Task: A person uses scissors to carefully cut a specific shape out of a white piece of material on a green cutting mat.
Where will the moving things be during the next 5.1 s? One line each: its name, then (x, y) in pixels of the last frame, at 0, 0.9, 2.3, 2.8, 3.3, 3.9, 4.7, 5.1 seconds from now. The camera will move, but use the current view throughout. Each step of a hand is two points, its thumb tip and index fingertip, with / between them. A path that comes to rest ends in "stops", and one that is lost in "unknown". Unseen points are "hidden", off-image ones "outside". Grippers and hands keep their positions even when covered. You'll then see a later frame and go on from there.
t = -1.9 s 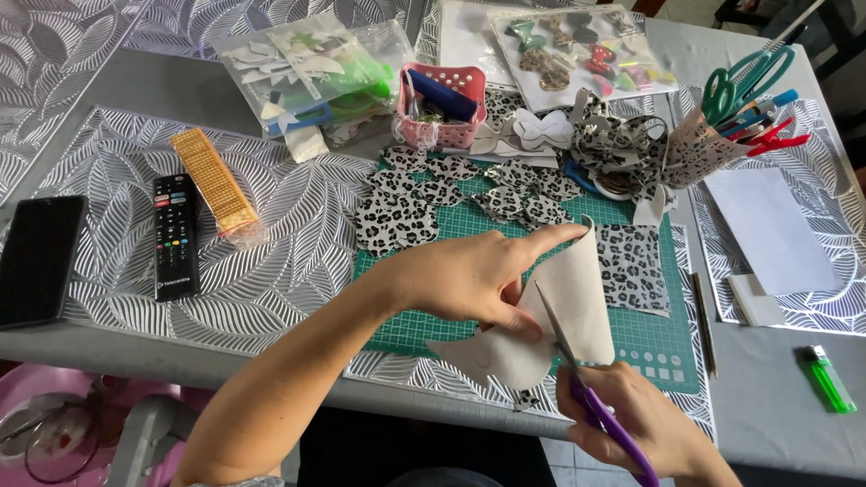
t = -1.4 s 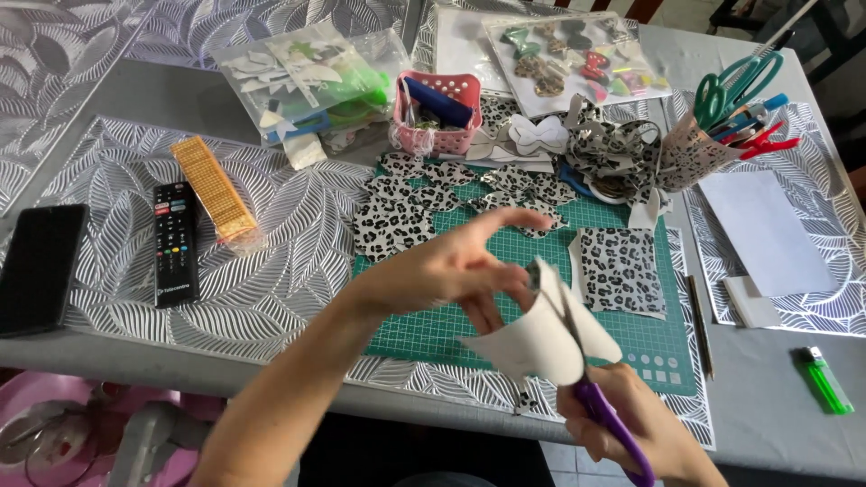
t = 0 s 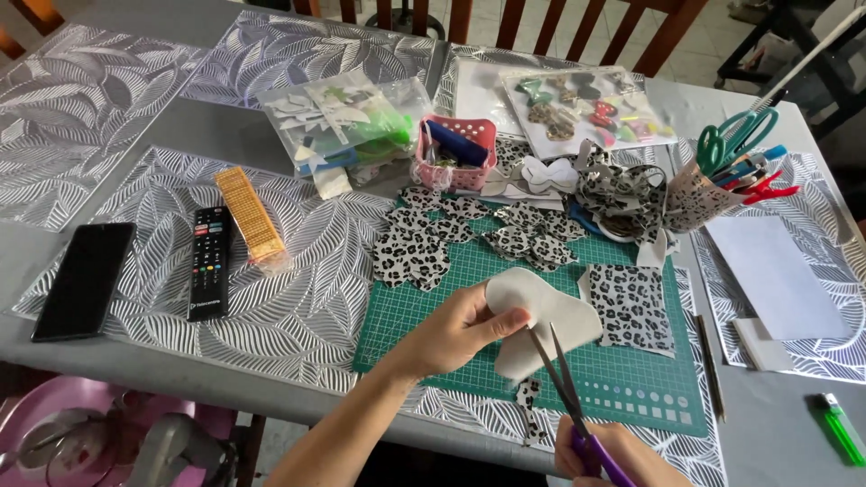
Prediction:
purple-handled scissors: (575, 417) (564, 379) (567, 377) (568, 371) (568, 372) (570, 372) (555, 380) (556, 380)
white-backed leopard fabric piece: (539, 318) (540, 306) (540, 298) (543, 296) (541, 298) (545, 299) (567, 327) (550, 322)
left hand: (525, 319)/(532, 317) (538, 330)/(515, 332) (544, 343)/(544, 333) (545, 331)/(525, 338) (541, 335)/(533, 339) (542, 325)/(545, 317) (544, 344)/(541, 347) (539, 348)/(539, 344)
right hand: (555, 475)/(575, 474) (550, 433)/(560, 419) (547, 421)/(559, 408) (555, 425)/(565, 409) (552, 425)/(568, 417) (550, 426)/(570, 420) (521, 432)/(519, 412) (520, 437)/(526, 432)

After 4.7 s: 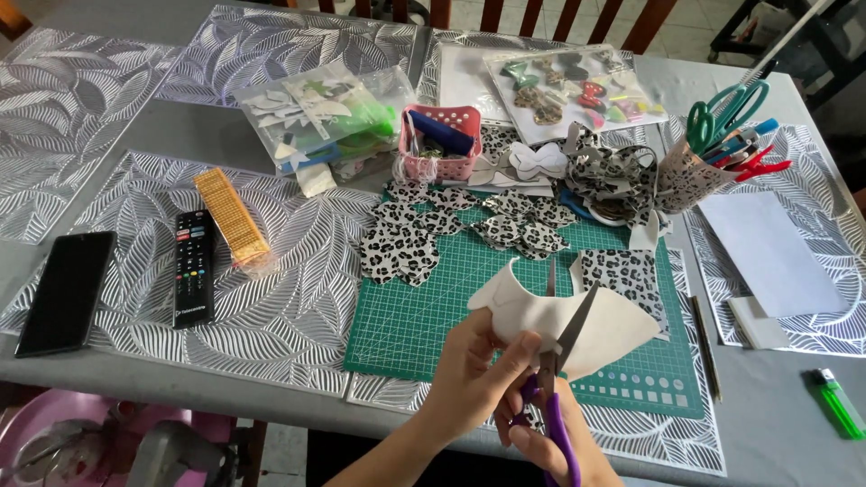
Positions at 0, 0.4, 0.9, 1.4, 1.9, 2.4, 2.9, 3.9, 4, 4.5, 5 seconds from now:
white-backed leopard fabric piece: (558, 321) (541, 316) (516, 316) (520, 317) (515, 313) (504, 300) (513, 306) (522, 318) (529, 326) (530, 325) (514, 320)
left hand: (534, 340)/(532, 342) (530, 343)/(531, 339) (528, 333)/(533, 346) (532, 340)/(529, 354) (529, 340)/(532, 344) (525, 327)/(511, 351) (532, 332)/(520, 355) (525, 329)/(525, 343) (522, 326)/(519, 351) (534, 336)/(516, 361) (529, 350)/(519, 367)
right hand: (514, 430)/(513, 409) (513, 436)/(520, 429) (516, 433)/(526, 430) (511, 432)/(527, 430) (517, 430)/(533, 430) (514, 448)/(516, 436) (504, 428)/(511, 414) (509, 427)/(526, 433) (506, 430)/(526, 433) (516, 428)/(532, 426) (526, 440)/(542, 435)

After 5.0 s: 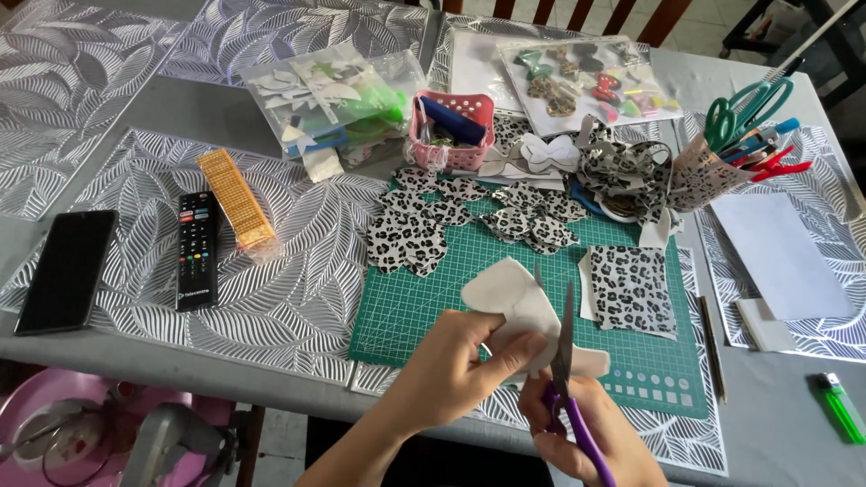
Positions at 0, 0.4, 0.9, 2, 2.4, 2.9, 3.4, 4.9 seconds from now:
white-backed leopard fabric piece: (525, 317) (520, 318) (512, 309) (520, 310) (537, 307) (538, 312) (545, 321) (537, 344)
left hand: (540, 348)/(528, 364) (540, 352)/(543, 344) (531, 356)/(509, 303) (521, 353)/(528, 282) (529, 354)/(534, 271) (524, 356)/(536, 271) (530, 363)/(551, 283) (522, 377)/(568, 289)
right hand: (534, 438)/(549, 433) (535, 443)/(549, 434) (529, 429)/(542, 424) (525, 441)/(553, 440) (523, 432)/(539, 427) (528, 440)/(553, 439) (530, 441)/(547, 435) (545, 451)/(570, 444)

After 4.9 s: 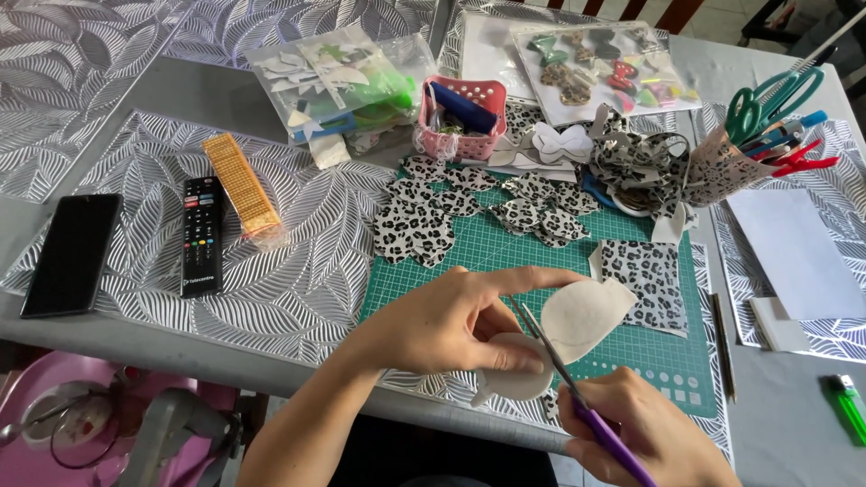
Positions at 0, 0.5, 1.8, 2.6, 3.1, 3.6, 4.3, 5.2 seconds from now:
purple-handled scissors: (571, 388) (569, 389) (542, 402) (546, 400) (551, 397) (547, 390) stops
left hand: (536, 374)/(586, 285) (535, 376)/(585, 289) (535, 360)/(540, 340) (538, 358)/(547, 334) (545, 336)/(532, 344) (542, 347)/(543, 334) (545, 351)/(549, 334) (550, 352)/(547, 358)
right hand: (555, 448)/(580, 442) (555, 444)/(578, 448) (504, 439)/(518, 434) (510, 438)/(528, 441) (516, 435)/(535, 445) (511, 437)/(516, 439) (511, 433)/(501, 425) (517, 437)/(519, 423)

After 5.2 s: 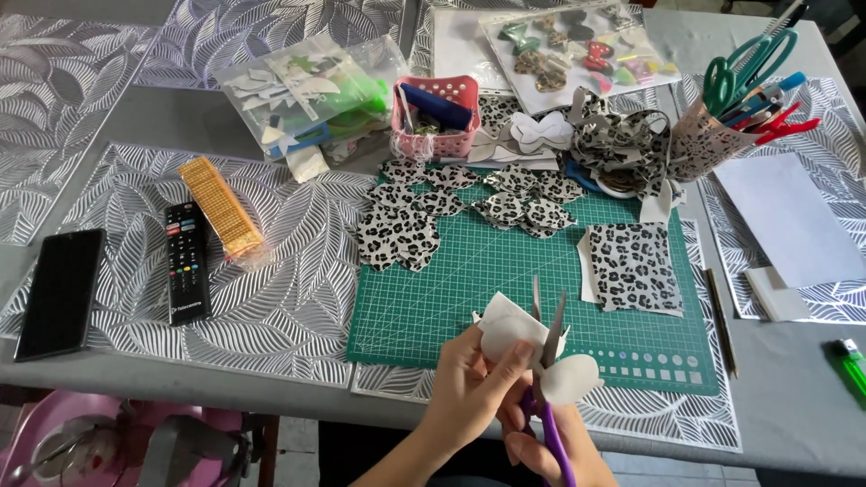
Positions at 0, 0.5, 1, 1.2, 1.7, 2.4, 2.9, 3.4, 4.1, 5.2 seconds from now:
white-backed leopard fabric piece: (533, 349) (524, 349) (515, 349) (514, 350) (510, 356) (510, 354) (508, 349) (510, 354) (506, 357) (502, 367)
left hand: (530, 349)/(531, 354) (524, 351)/(525, 352) (522, 352)/(520, 366) (520, 351)/(519, 364) (520, 354)/(519, 363) (521, 352)/(521, 363) (516, 350)/(504, 367) (519, 356)/(498, 377) (513, 356)/(512, 365) (512, 364)/(509, 375)
right hand: (509, 435)/(511, 421) (507, 443)/(518, 430) (508, 441)/(520, 430) (508, 437)/(523, 438) (530, 457)/(523, 446) (514, 440)/(493, 410) (515, 443)/(536, 448) (512, 441)/(532, 438) (516, 449)/(546, 448) (543, 447)/(567, 442)

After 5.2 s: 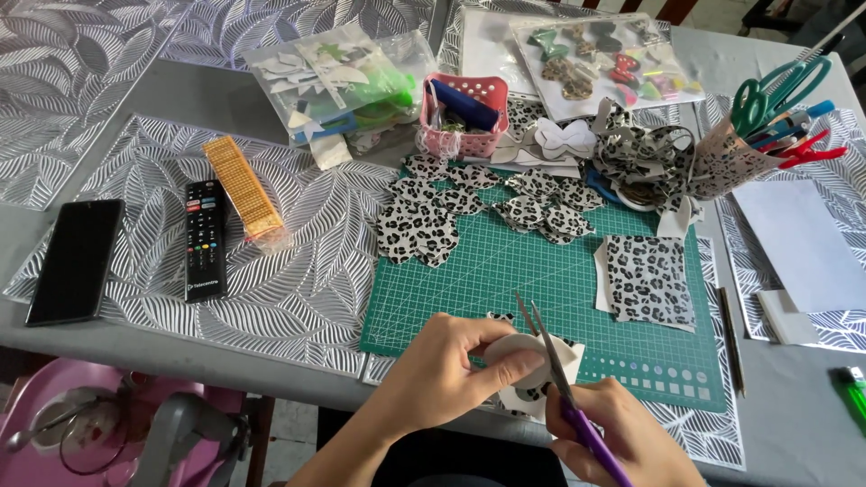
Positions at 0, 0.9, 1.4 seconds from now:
white-backed leopard fabric piece: (528, 367) (536, 374) (548, 370)
left hand: (540, 364)/(533, 376) (544, 362)/(522, 387) (546, 361)/(550, 356)

